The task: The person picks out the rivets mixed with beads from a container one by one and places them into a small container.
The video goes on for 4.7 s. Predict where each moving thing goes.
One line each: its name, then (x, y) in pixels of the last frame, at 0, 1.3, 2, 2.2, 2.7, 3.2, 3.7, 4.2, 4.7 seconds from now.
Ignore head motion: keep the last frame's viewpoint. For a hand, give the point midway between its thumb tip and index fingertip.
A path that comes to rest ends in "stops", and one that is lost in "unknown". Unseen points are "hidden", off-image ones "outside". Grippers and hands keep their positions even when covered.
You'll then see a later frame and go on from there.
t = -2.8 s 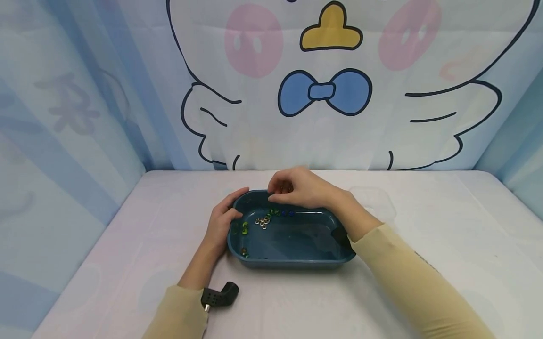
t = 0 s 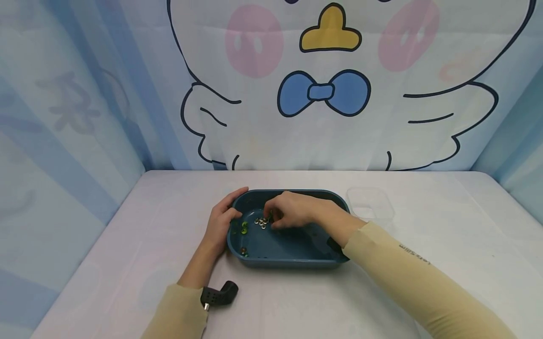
small metal rivet: hidden hidden hidden hidden hidden (271, 226) (271, 221) (272, 211) (270, 204)
right hand: (270, 223) (270, 227) (268, 229) (270, 229) (275, 231) (275, 228) (275, 222) (274, 212) (272, 206)

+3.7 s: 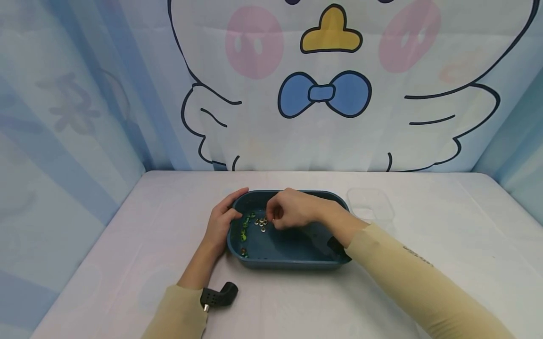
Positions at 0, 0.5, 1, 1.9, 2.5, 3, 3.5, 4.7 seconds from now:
small metal rivet: (271, 222) (272, 212) (270, 205) (294, 181) (319, 178) (340, 180) (356, 187) hidden
right hand: (275, 223) (274, 214) (272, 207) (297, 183) (321, 181) (342, 182) (357, 189) (360, 190)

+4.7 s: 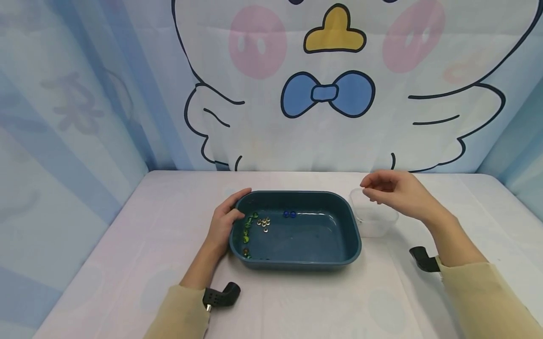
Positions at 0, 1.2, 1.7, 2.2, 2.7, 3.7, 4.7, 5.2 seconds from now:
right hand: (364, 190) (336, 181) (322, 181) (308, 182) (300, 182) (278, 191) (267, 210) (267, 218)

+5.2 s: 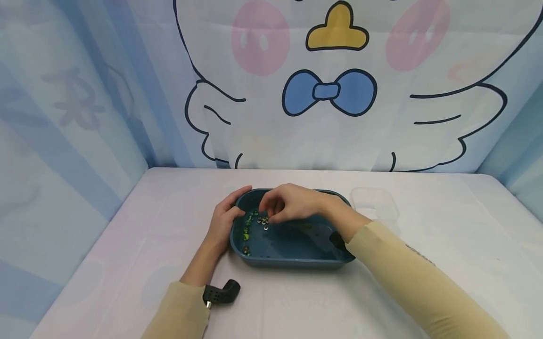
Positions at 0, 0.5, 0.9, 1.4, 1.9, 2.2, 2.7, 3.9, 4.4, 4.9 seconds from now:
right hand: (268, 216) (267, 224) (268, 227) (268, 230) (271, 230) (268, 231) (271, 231) (271, 226) (272, 223) (271, 216)

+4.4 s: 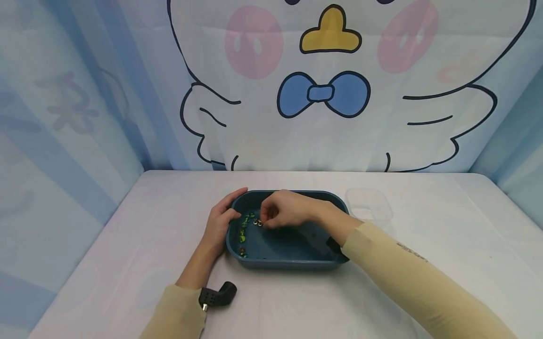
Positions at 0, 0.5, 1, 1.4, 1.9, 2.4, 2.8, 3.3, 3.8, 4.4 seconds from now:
small metal rivet: (263, 225) (263, 219) (262, 209) (270, 197) (284, 187) (300, 185) (314, 185) (330, 187) (340, 185) (345, 185)
right hand: (268, 224) (267, 217) (266, 209) (273, 198) (289, 189) (304, 187) (318, 187) (333, 189) (343, 187) (348, 187)

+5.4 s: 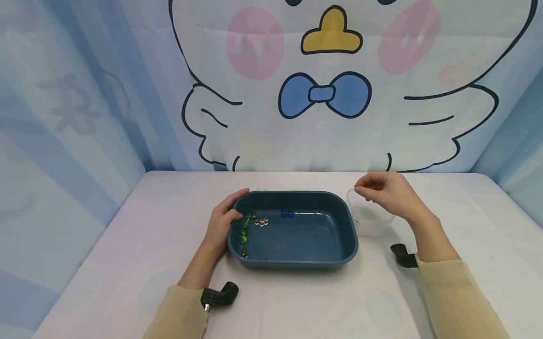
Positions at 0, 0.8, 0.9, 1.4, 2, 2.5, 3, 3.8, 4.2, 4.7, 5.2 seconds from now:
small metal rivet: (356, 188) (355, 211) (355, 211) (355, 211) (355, 211) (355, 211) (355, 211) (355, 211) (355, 211) (355, 211) hidden
right hand: (357, 190) (359, 191) (359, 191) (358, 189) (356, 186) (353, 184) (346, 181) (328, 175) (319, 176) (305, 177) (291, 183)

